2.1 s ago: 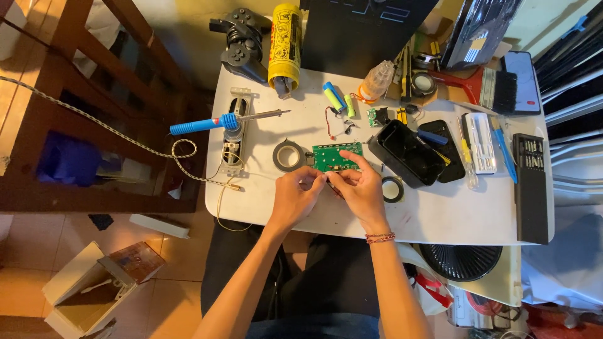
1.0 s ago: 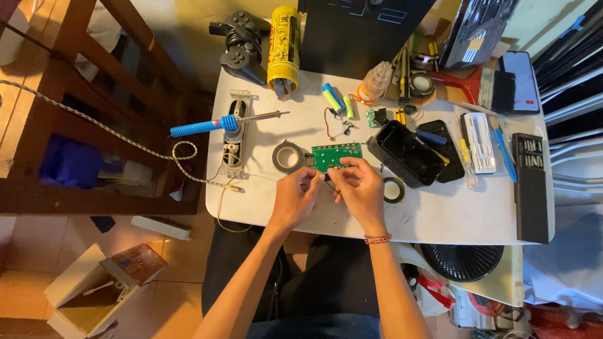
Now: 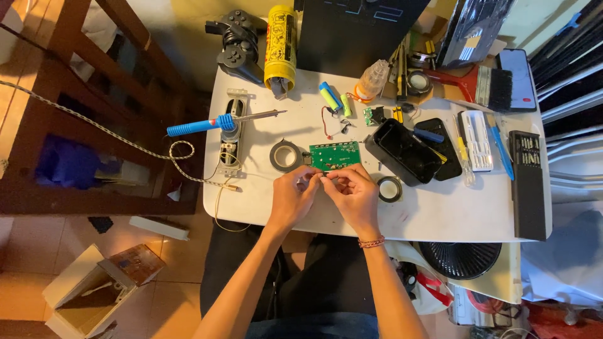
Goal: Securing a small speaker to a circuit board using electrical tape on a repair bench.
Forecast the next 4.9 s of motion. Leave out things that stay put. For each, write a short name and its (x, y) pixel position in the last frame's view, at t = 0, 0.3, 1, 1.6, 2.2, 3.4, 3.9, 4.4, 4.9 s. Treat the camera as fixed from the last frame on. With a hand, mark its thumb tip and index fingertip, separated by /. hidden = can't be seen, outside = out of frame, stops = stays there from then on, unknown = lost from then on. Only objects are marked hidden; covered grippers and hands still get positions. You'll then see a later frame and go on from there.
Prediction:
left hand: (319, 176)/(322, 173) (319, 178)/(322, 170) (319, 179)/(319, 186) (314, 179)/(316, 186) (311, 174)/(318, 171) (318, 176)/(320, 176) (317, 180)/(317, 170) (318, 178)/(321, 182) (319, 176)/(322, 178)

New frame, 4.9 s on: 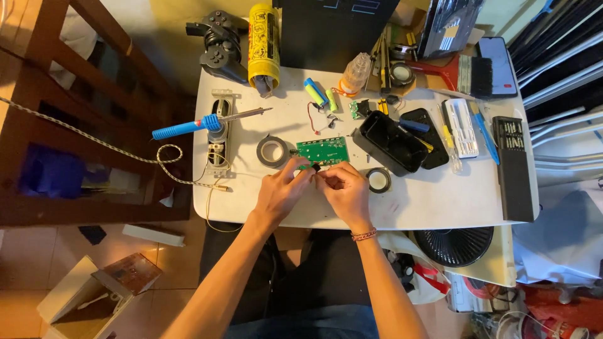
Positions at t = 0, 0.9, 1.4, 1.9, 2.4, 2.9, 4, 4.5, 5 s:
left hand: (309, 172)/(311, 173) (306, 176)/(309, 176) (306, 174)/(309, 172) (303, 175)/(307, 174) (303, 172)/(308, 171) (306, 170)/(309, 169) (303, 181)/(295, 164) (312, 177)/(298, 159) (311, 180)/(300, 162)
right hand: (316, 175)/(319, 174) (329, 174)/(322, 154) (322, 179)/(320, 172) (318, 175)/(317, 171) (320, 171)/(318, 171) (325, 171)/(321, 172) (323, 169)/(319, 171) (321, 169)/(317, 171) (319, 169)/(313, 169)

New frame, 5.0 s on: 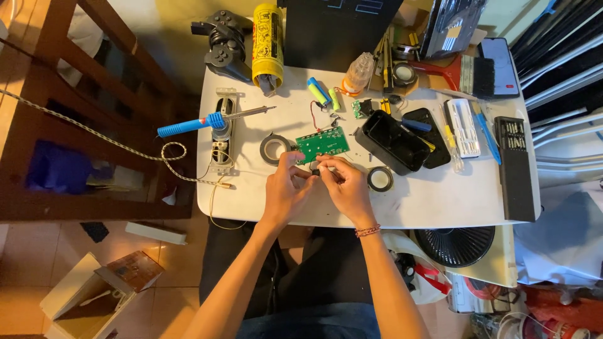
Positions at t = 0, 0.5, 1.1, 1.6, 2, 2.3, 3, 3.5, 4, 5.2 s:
left hand: (314, 178)/(302, 160) (311, 180)/(307, 168) (308, 170)/(312, 168) (309, 172)/(312, 170) (310, 172)/(312, 170) (312, 172)/(312, 171) (311, 172)/(312, 170) (314, 172)/(312, 170) (312, 174)/(310, 173) (313, 174)/(314, 175)

